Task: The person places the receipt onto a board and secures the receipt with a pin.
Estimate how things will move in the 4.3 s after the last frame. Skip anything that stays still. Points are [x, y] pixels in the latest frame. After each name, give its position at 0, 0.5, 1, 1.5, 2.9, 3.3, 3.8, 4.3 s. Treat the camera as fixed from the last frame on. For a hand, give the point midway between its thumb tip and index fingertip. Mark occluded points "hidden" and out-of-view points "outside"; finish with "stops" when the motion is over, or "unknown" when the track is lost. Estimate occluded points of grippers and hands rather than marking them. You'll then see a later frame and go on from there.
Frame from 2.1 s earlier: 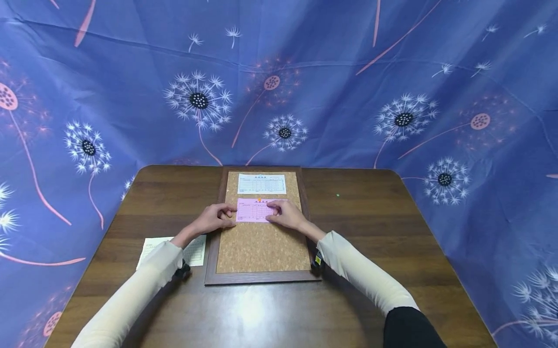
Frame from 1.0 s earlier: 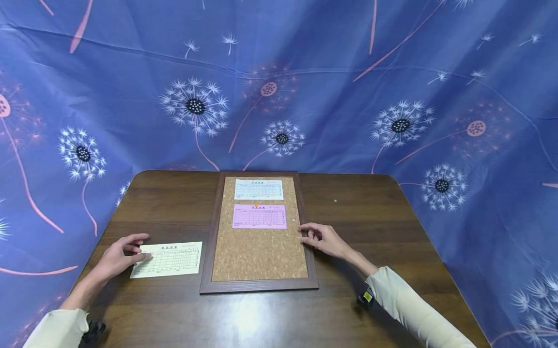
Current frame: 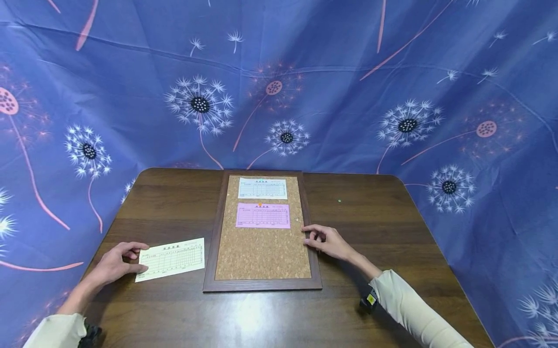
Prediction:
pale yellow receipt: [171, 259] [170, 258] [171, 248] [172, 236] [229, 230] [241, 233] [250, 237] [261, 245]
left hand: [148, 262] [147, 258] [147, 247] [147, 235] [207, 224] [219, 227] [229, 232] [239, 242]
right hand: [309, 238] [312, 237] [312, 238] [313, 238] [282, 235] [270, 239] [281, 244] [290, 251]

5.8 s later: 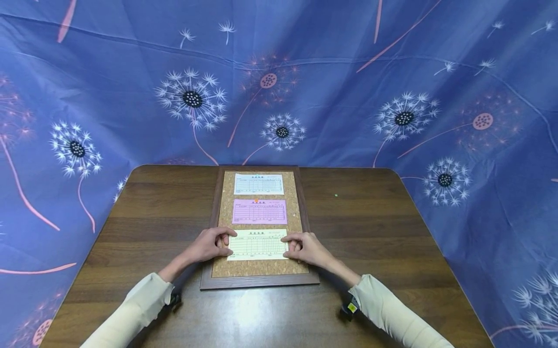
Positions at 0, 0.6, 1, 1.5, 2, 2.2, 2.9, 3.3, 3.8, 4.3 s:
right hand: [288, 251] [303, 230] [321, 212] [342, 196] [341, 196] [341, 196] [340, 202] stops

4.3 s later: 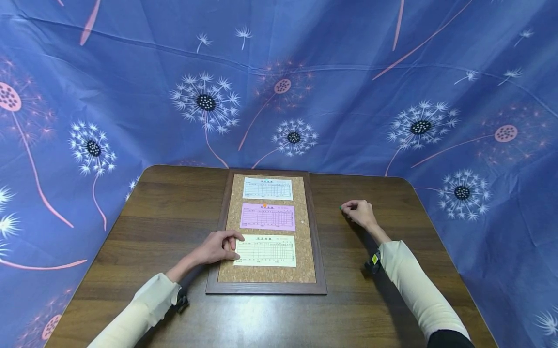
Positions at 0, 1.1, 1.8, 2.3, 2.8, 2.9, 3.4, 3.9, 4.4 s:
green push pin: hidden [338, 208] [338, 209] [327, 210] [308, 217] [303, 221] [286, 232] [276, 234] [269, 242]
right hand: [349, 209] [346, 208] [343, 208] [334, 211] [314, 219] [309, 222] [292, 233] [282, 236] [273, 244]

